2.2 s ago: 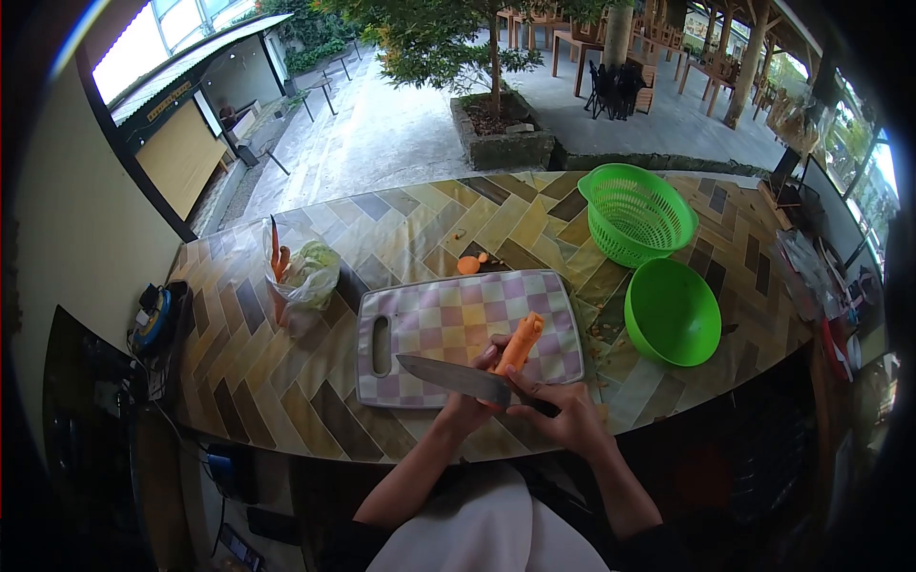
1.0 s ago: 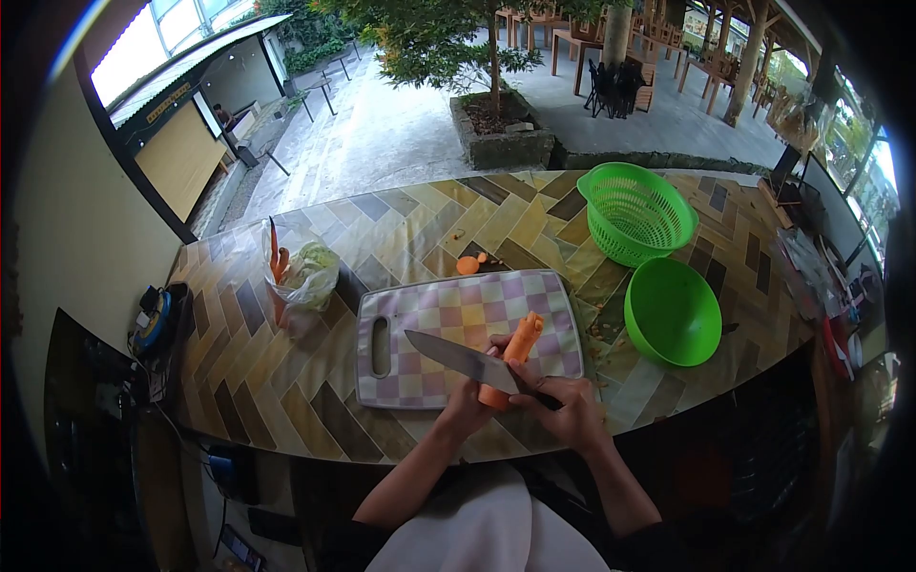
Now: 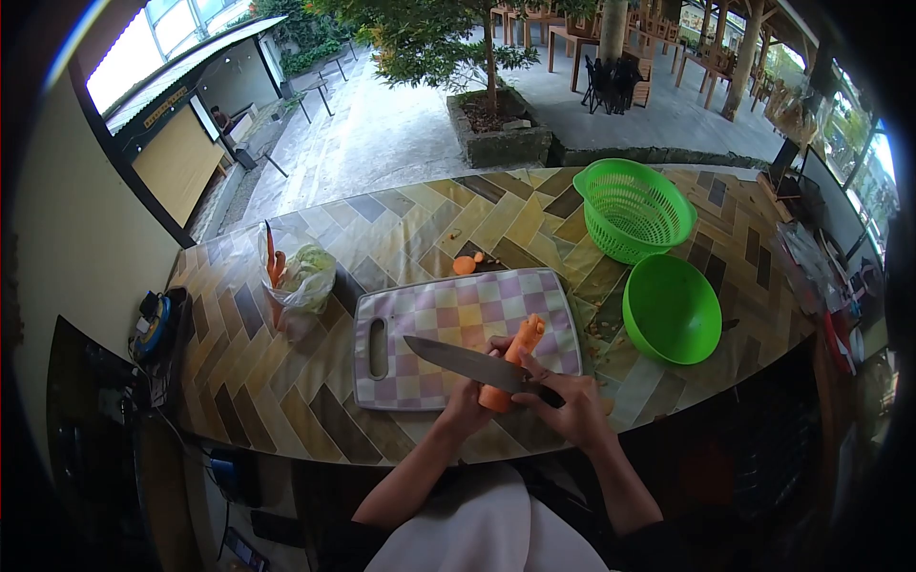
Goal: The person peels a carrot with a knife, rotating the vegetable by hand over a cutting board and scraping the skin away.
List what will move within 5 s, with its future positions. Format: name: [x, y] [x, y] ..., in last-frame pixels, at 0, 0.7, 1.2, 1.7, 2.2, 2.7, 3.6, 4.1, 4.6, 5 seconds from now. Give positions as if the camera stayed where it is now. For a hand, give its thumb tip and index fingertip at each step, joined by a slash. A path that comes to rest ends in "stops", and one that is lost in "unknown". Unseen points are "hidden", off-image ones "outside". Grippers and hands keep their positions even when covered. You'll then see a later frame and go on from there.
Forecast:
large kitchen knife: [490, 370] [502, 350] [535, 317] [495, 372] [503, 352] [507, 350] [526, 335] [587, 331] [598, 322] [515, 355]
left hand: [489, 354]/[512, 344] [490, 363]/[515, 356] [491, 348]/[517, 344] [483, 353]/[506, 342] [487, 354]/[516, 356] [489, 357]/[518, 358] [508, 356]/[530, 345] [502, 350]/[521, 344] stops
right hand: [516, 400]/[523, 349] [523, 386]/[535, 333] [545, 366]/[557, 322] [521, 400]/[526, 344] [527, 387]/[527, 342] [530, 383]/[539, 333] [549, 375]/[560, 334] [586, 348]/[585, 326] [590, 338]/[597, 339] [541, 380]/[565, 320]

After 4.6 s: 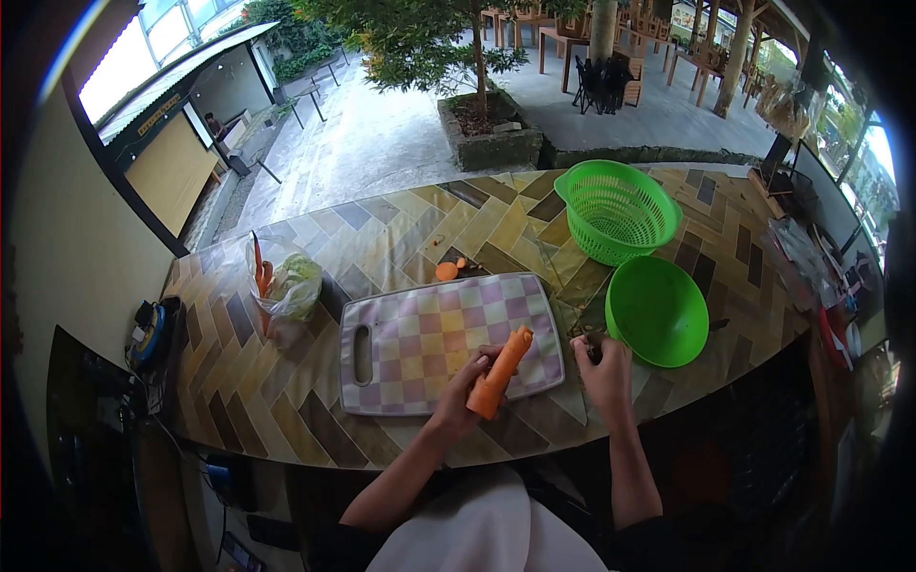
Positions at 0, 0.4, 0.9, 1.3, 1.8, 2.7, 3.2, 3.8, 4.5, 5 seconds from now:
large kitchen knife: [580, 326] [492, 361] [489, 355] [487, 355] [488, 349] [484, 352] [481, 348] [488, 351] [489, 346] [559, 321]
left hand: [482, 358]/[506, 349] [476, 361]/[497, 337] [476, 368]/[493, 369] [479, 373]/[496, 372] [479, 369]/[501, 361] [476, 370]/[495, 372] [480, 370]/[500, 371] [481, 371]/[501, 364] [481, 369]/[504, 359] [482, 364]/[500, 338]
right hand: [572, 342]/[579, 343] [518, 386]/[541, 326] [515, 384]/[533, 324] [513, 387]/[526, 333] [511, 379]/[528, 326] [508, 386]/[525, 328] [506, 383]/[522, 331] [510, 386]/[519, 342] [511, 381]/[519, 341] [570, 332]/[556, 358]

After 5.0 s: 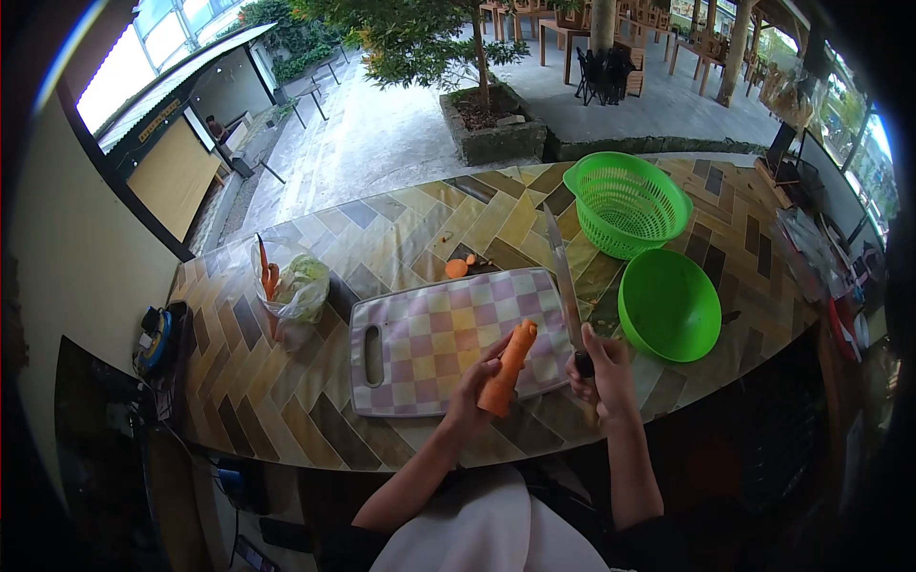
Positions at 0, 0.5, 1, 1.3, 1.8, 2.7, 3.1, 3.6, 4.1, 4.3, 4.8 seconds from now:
large kitchen knife: [572, 317] [569, 300] [563, 305] [578, 301] [490, 387] [485, 383] [485, 379] [518, 347] [575, 311] [568, 305] [482, 399]
right hand: [584, 329]/[570, 355] [586, 334]/[594, 331] [575, 338]/[587, 324] [581, 336]/[593, 301] [518, 414]/[520, 357] [515, 408]/[508, 360] [515, 406]/[508, 363] [536, 378]/[535, 348] [582, 345]/[593, 336] [579, 342]/[590, 324] [519, 419]/[520, 359]

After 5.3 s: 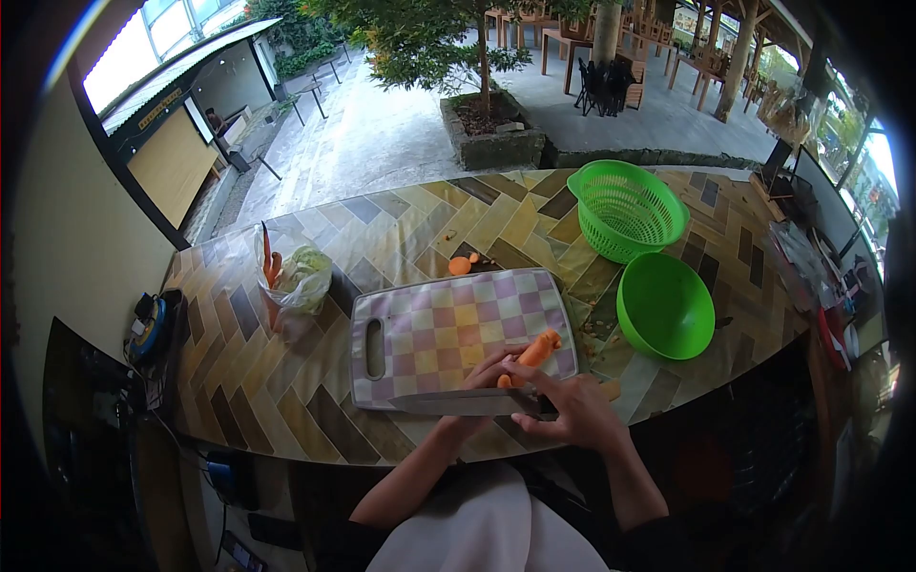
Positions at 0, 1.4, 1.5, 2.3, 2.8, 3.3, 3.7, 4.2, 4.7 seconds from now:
orange carrot: [527, 362] [528, 363] [529, 363] [529, 364] [520, 368] [508, 349] [510, 327] stops
large kitchen knife: [484, 403] [486, 401] [486, 404] [481, 400] [526, 326] [579, 318] [579, 316] [512, 392] [502, 388]
left hand: [516, 391]/[526, 361] [522, 397]/[531, 367] [525, 399]/[533, 366] [516, 369]/[534, 354] [503, 356]/[524, 348] [485, 353]/[513, 324] [502, 328]/[509, 299] [502, 331]/[510, 306] [505, 331]/[519, 311]
right hand: [520, 422]/[511, 364] [518, 419]/[512, 365] [519, 421]/[512, 369] [512, 418]/[507, 379] [542, 368]/[539, 338] [582, 343]/[587, 346] [580, 333]/[595, 298] [539, 412]/[535, 366] [531, 407]/[523, 365]

